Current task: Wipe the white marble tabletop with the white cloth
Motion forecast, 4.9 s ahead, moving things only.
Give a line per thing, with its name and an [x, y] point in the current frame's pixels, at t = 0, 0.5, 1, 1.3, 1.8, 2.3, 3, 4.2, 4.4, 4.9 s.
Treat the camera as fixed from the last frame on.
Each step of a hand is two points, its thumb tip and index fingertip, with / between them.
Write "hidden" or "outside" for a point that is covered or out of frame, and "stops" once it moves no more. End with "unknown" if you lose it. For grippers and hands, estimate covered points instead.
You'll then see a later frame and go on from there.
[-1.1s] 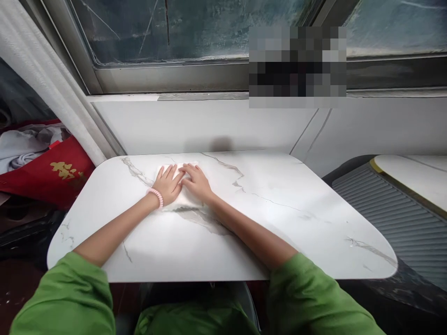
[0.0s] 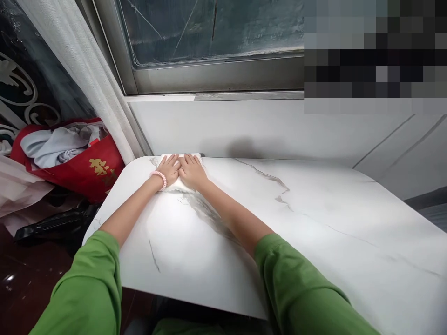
white folded cloth: [180, 172] [176, 175] [128, 240] [112, 247] [135, 185] [145, 178] [128, 263] [169, 177] [172, 203] [178, 274]
left hand: [179, 169]/[183, 161] [175, 172]/[180, 163] [123, 236]/[135, 218] [107, 243]/[121, 224] [134, 183]/[141, 174] [143, 174]/[148, 167] [122, 265]/[132, 237] [169, 174]/[173, 166] [169, 199]/[174, 187] [183, 276]/[190, 243]
right hand: [182, 168]/[179, 159] [179, 171]/[176, 161] [123, 239]/[127, 214] [106, 248]/[110, 221] [134, 182]/[135, 171] [144, 173]/[144, 164] [124, 266]/[122, 237] [171, 171]/[167, 165] [173, 196]/[169, 184] [183, 269]/[171, 242]

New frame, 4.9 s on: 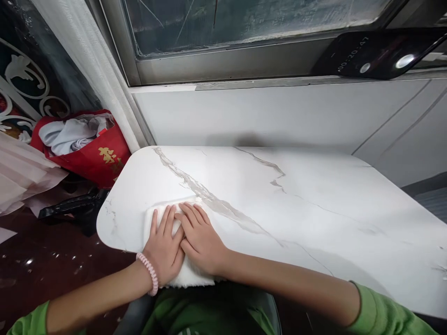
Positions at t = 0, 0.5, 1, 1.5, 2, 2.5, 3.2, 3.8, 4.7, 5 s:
white folded cloth: [179, 243] [200, 163] [206, 161] [240, 236] [253, 225] [254, 159] [322, 237] [354, 239] [323, 159] [353, 170]
left hand: [183, 245]/[190, 219] [202, 160]/[204, 151] [208, 157]/[210, 149] [251, 237]/[252, 208] [264, 225]/[264, 199] [260, 153]/[260, 145] [341, 240]/[328, 211] [376, 240]/[367, 213] [337, 152]/[332, 144] [370, 168]/[362, 154]
right hand: [183, 238]/[173, 218] [204, 157]/[196, 150] [212, 155]/[206, 145] [249, 231]/[237, 204] [262, 217]/[249, 195] [262, 151]/[252, 144] [336, 230]/[317, 208] [367, 225]/[342, 205] [338, 149]/[321, 142] [366, 163]/[346, 156]

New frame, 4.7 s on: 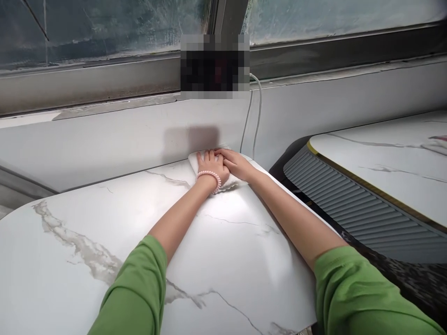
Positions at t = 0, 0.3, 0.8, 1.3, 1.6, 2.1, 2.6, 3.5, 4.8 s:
white folded cloth: [218, 170] [238, 176] [288, 247] [296, 270] [251, 224] [206, 174] [217, 210] [196, 235] [175, 287]
left hand: [223, 163]/[220, 154] [245, 172]/[239, 159] [308, 250]/[287, 215] [320, 275]/[297, 234] [264, 220]/[256, 197] [210, 168]/[210, 158] [229, 210]/[224, 189] [205, 229]/[202, 205] [184, 282]/[182, 245]
right hand: [222, 160]/[211, 155] [242, 168]/[230, 164] [299, 237]/[277, 223] [307, 259]/[281, 238] [259, 213]/[243, 204] [211, 166]/[201, 161] [228, 205]/[213, 194] [202, 223]/[188, 211] [182, 277]/[170, 252]

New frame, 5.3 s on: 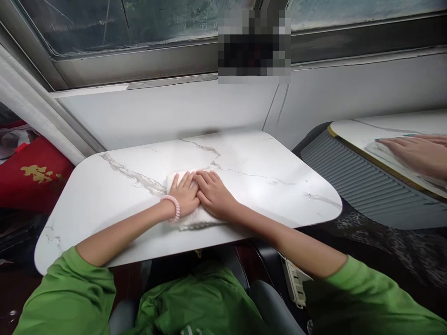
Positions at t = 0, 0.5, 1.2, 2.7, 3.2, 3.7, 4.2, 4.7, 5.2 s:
white folded cloth: [195, 199] [177, 152] [179, 183] [156, 157] [159, 193] [153, 233] [136, 170] [135, 159] [121, 209]
left hand: [197, 195]/[200, 179] [178, 147]/[182, 140] [182, 180]/[181, 167] [157, 155]/[159, 145] [160, 189]/[162, 175] [151, 228]/[151, 206] [133, 165]/[135, 155] [133, 155]/[135, 147] [120, 203]/[122, 188]
right hand: [198, 189]/[191, 180] [180, 145]/[175, 141] [182, 175]/[176, 166] [159, 151]/[154, 149] [161, 185]/[154, 178] [158, 225]/[142, 205] [136, 163]/[134, 153] [136, 153]/[134, 146] [123, 201]/[115, 189]

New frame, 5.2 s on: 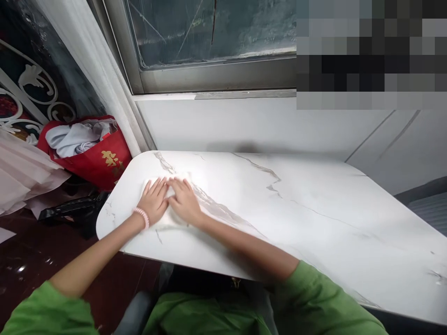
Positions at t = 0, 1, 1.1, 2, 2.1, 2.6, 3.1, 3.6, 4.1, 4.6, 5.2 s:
white folded cloth: [166, 203] [148, 169] [152, 165] [149, 183] [148, 192] [154, 226] [172, 171] [179, 164] [191, 204] [208, 238] [213, 162]
left hand: [166, 197]/[169, 183] [148, 164]/[153, 157] [153, 161]/[157, 153] [149, 178]/[152, 167] [147, 186]/[150, 173] [153, 220]/[158, 200] [172, 166]/[175, 157] [180, 160]/[183, 153] [191, 197]/[194, 184] [211, 231]/[215, 208] [214, 158]/[218, 150]
right hand: [171, 196]/[165, 183] [148, 167]/[148, 156] [153, 163]/[152, 153] [151, 180]/[147, 167] [149, 188]/[144, 175] [155, 228]/[150, 203] [175, 168]/[171, 156] [182, 162]/[179, 151] [194, 203]/[190, 185] [215, 236]/[205, 203] [218, 158]/[213, 147]

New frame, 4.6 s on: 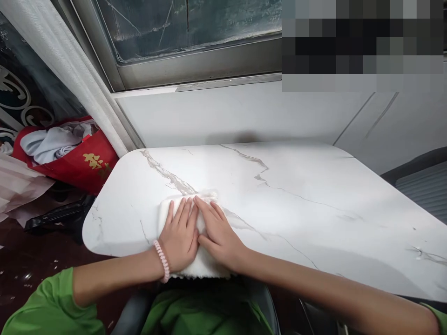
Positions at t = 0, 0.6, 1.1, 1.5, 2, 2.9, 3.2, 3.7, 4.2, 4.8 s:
white folded cloth: [193, 236] [200, 157] [208, 170] [235, 225] [243, 208] [239, 165] [274, 215] [314, 220] [273, 155] [287, 170]
left hand: [196, 228]/[200, 205] [201, 153]/[204, 145] [208, 167]/[208, 156] [247, 223]/[240, 197] [252, 205]/[246, 182] [243, 161]/[242, 151] [290, 213]/[279, 189] [328, 217]/[321, 190] [283, 149]/[281, 139] [301, 163]/[298, 151]
right hand: [200, 233]/[190, 201] [204, 153]/[199, 142] [211, 167]/[205, 154] [246, 224]/[234, 198] [250, 203]/[239, 179] [246, 163]/[238, 149] [287, 214]/[276, 187] [322, 211]/[304, 184] [284, 148]/[272, 137] [303, 164]/[291, 148]

